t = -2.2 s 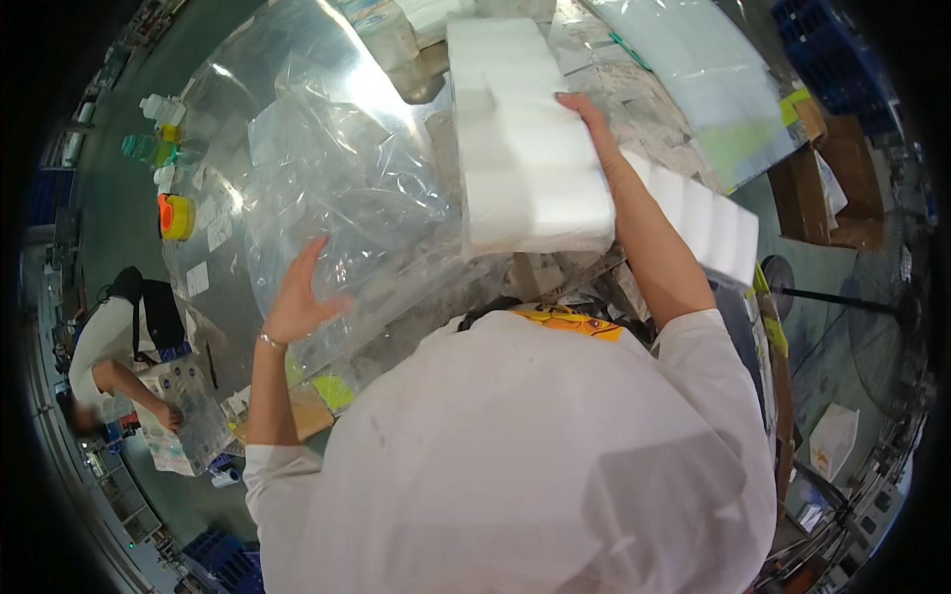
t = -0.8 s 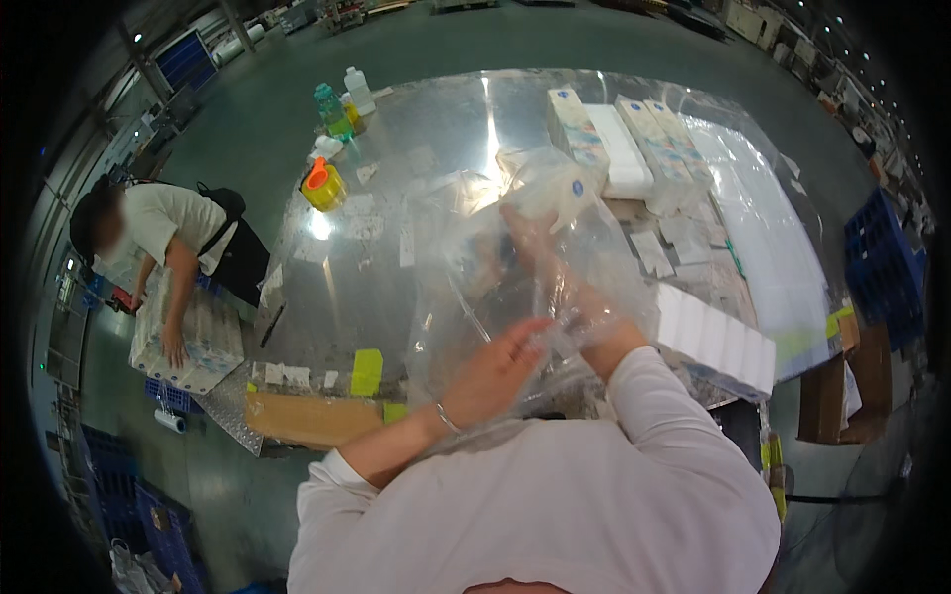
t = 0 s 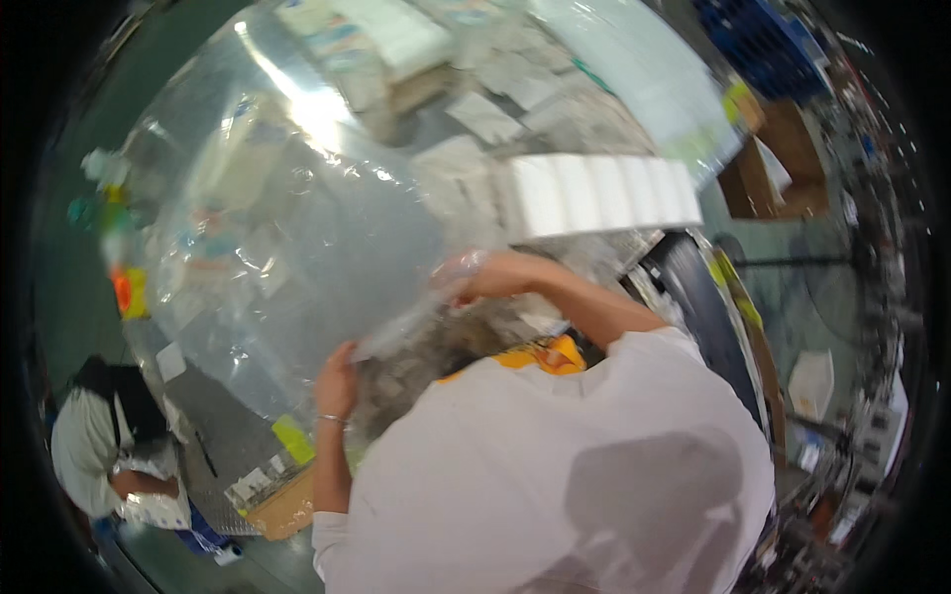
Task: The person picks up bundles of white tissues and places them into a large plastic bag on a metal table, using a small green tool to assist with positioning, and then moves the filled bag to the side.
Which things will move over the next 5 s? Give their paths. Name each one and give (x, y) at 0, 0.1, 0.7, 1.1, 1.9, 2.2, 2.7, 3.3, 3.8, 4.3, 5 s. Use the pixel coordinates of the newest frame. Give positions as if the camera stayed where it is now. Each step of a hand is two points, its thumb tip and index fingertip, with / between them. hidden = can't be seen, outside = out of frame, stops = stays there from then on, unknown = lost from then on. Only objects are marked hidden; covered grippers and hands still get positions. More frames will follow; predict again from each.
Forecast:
large clear plastic bag: (290, 252) (300, 251) (300, 260) (300, 260) (300, 260) (300, 260) (292, 258) (263, 312) (284, 232) (287, 226) (300, 262)
pack of white tissue rolls: (602, 195) (602, 195) (539, 222) (500, 227) (586, 231) (658, 256) (505, 349) (316, 207) (247, 196) stops
pack of white tissue rolls: (334, 52) (334, 52) (334, 52) (334, 52) (334, 52) (334, 52) (334, 52) (334, 52) (334, 52) (327, 35) (519, 240)
left hand: (350, 362)/(351, 345) (322, 362)/(319, 345) (528, 261)/(512, 239) (467, 258)/(491, 244) (592, 301)/(533, 219) (439, 341)/(398, 273) (299, 309)/(308, 317) (336, 399)/(315, 375) (349, 371)/(341, 348) (339, 388)/(319, 366) (397, 401)/(388, 374)
right hand: (449, 292)/(440, 289) (600, 249)/(590, 233) (614, 213)/(627, 213) (548, 226)/(540, 223) (655, 227)/(603, 213) (751, 302)/(697, 260) (612, 287)/(553, 308) (314, 216)/(314, 196) (449, 355)/(435, 353) (332, 67)/(374, 27) (586, 268)/(563, 267)

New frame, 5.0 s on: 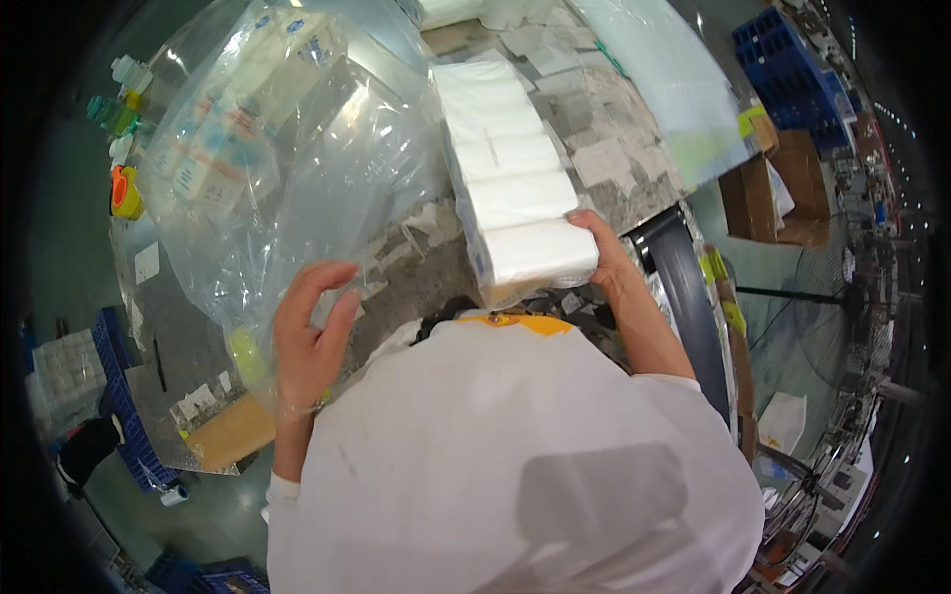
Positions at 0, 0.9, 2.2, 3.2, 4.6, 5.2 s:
large clear plastic bag: (282, 163) (282, 163) (259, 144) (225, 147) (260, 148) (246, 164)
pack of white tissue rolls: (508, 175) (590, 137) (415, 246) (226, 104) (192, 72) (192, 72)
pack of white tissue rolls: (453, 10) (453, 10) (453, 10) (453, 10) outside (474, 77)
left hand: (352, 300)/(348, 269) (549, 294)/(525, 203) (233, 216)/(229, 205) (238, 250)/(222, 218) (308, 258)/(295, 241) (435, 182)/(434, 167)
right hand: (572, 213)/(550, 214) (620, 301)/(600, 223) (474, 205)/(427, 205) (218, 79)/(278, 46) (414, 3)/outside (493, 164)/(533, 130)

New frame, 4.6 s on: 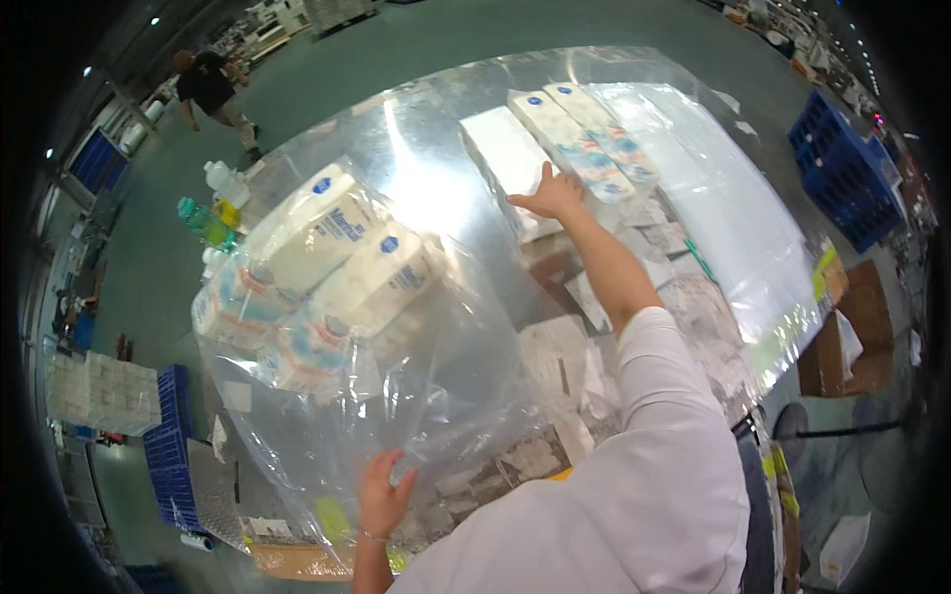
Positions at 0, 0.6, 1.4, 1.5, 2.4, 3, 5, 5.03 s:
large clear plastic bag: (364, 334) (349, 353) stops
pack of white tissue rolls: (513, 166) (573, 337) (631, 455) (638, 468) (576, 387) (571, 383) (579, 412) (579, 412)
small green utility knife: (695, 252) (695, 252) (695, 252) (695, 252) (695, 252) (672, 309) (596, 517) (597, 517)
left hand: (411, 473)/(400, 455) (532, 430)/(533, 408) (596, 503)/(586, 439) (598, 519)/(589, 442) (545, 462)/(533, 405) (551, 467)/(527, 420) (558, 505)/(554, 506) (551, 503)/(549, 504)
right hand: (516, 204)/(552, 163) (587, 406)/(626, 365) (661, 493)/(644, 448) (670, 505)/(658, 451) (682, 324)/(679, 315) (668, 304)/(674, 304) (604, 513)/(607, 502) (606, 511)/(609, 500)

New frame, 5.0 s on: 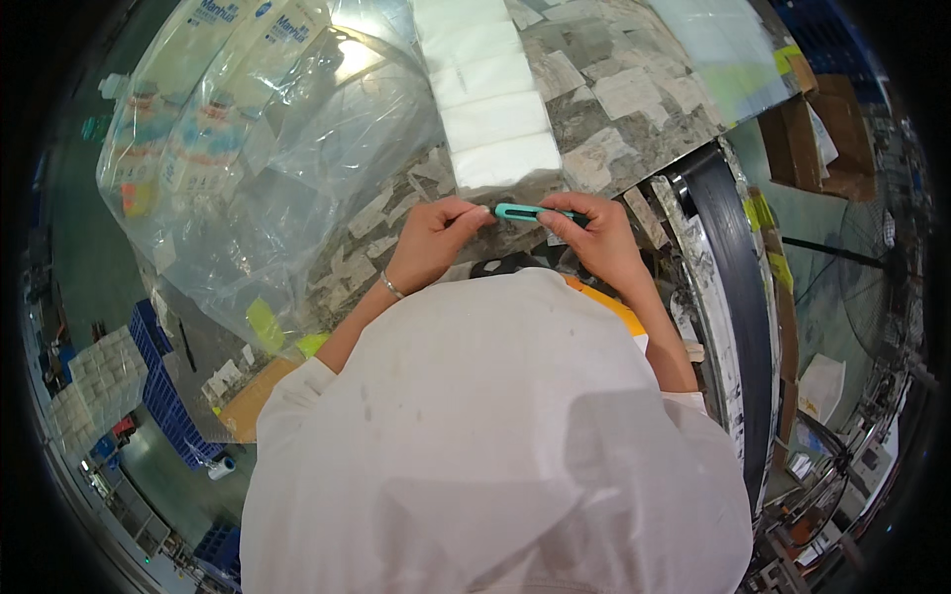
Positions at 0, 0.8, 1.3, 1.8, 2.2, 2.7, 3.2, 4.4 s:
pack of white tissue rolls: (483, 82) (486, 86) (484, 83) (485, 87) (485, 87) (484, 89) (481, 78) (554, 81)
small green utility knife: (538, 214) (541, 183) (557, 187) (540, 179) (532, 190) (542, 179) (599, 147) (643, 5)
left hand: (476, 207)/(478, 217) (482, 181)/(449, 178) (480, 180)/(452, 175) (482, 179)/(453, 177) (482, 178)/(453, 175) (482, 178)/(454, 175) (486, 177)/(440, 152) (523, 135)/(500, 101)
right hand: (553, 214)/(554, 203) (554, 191)/(560, 179) (556, 177)/(545, 191) (547, 182)/(559, 177) (543, 183)/(542, 194) (544, 182)/(554, 181) (610, 137)/(598, 150) (637, 119)/(583, 103)

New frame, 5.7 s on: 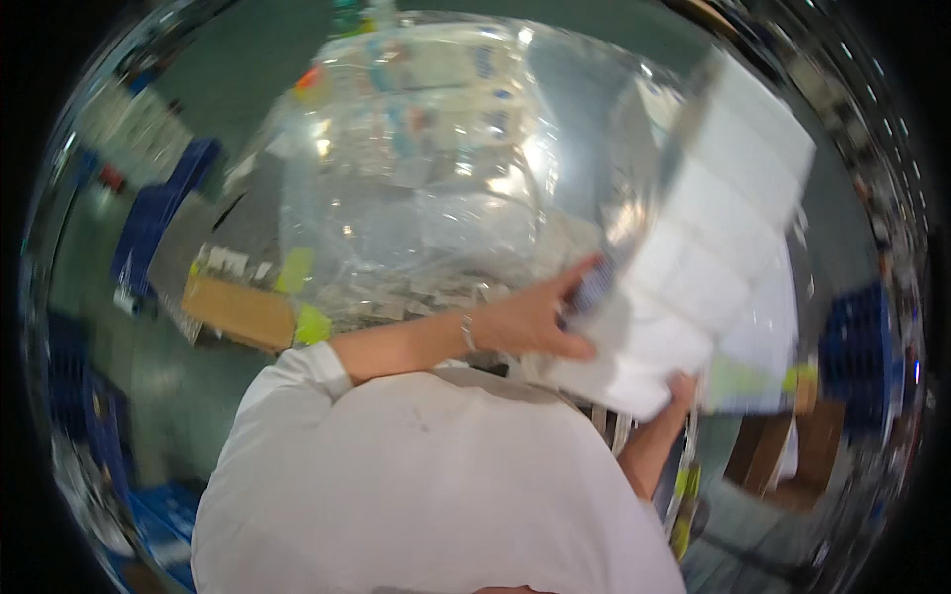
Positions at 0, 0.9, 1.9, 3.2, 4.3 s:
large clear plastic bag: (416, 163) (403, 157) (380, 123) (419, 163) (419, 163)
pack of white tissue rolls: (691, 238) hidden (420, 75) (445, 132) (445, 132)
pack of white tissue rolls: hidden hidden hidden (642, 323) (619, 290)
left hand: (588, 357)/(593, 260) (366, 204)/(369, 218) (374, 204)/(377, 207) (564, 294)/(573, 281) (563, 304)/(580, 292)

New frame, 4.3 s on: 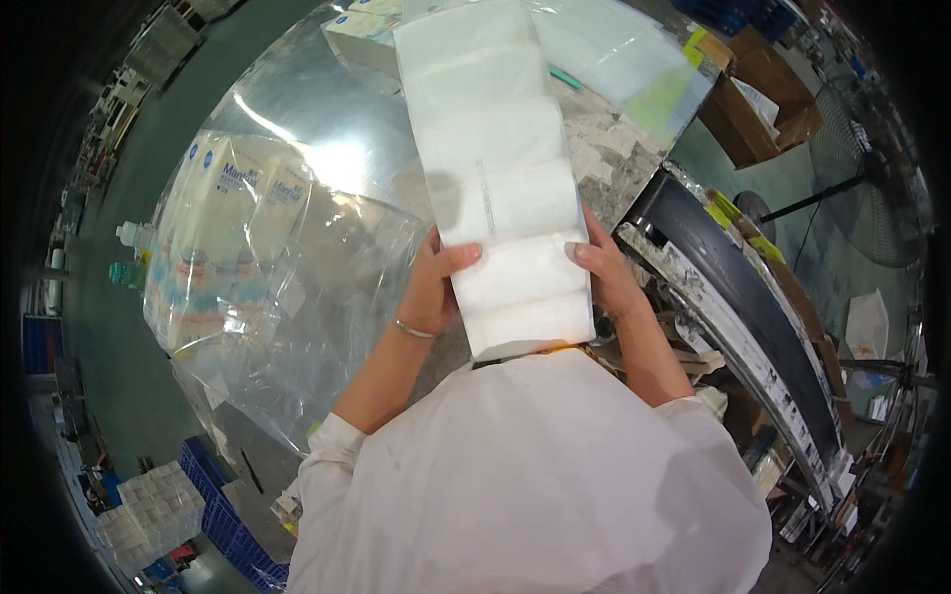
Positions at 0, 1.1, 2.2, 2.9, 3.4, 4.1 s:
pack of white tissue rolls: (498, 178) (464, 213) (470, 206) (469, 211) (487, 213) (522, 248)
small green utility knife: (563, 76) (563, 76) (533, 164) (563, 109) stops
left hand: (475, 247)/(477, 214) (455, 248)/(455, 248) (442, 229)/(438, 222) (431, 240)/(444, 236) (434, 197)/(463, 201) (356, 357)/(315, 344)
right hand: (577, 251)/(561, 198) (572, 126)/(575, 116) (554, 177)/(545, 188) (566, 164)/(569, 158) (504, 166)/(487, 182) (601, 230)/(573, 231)

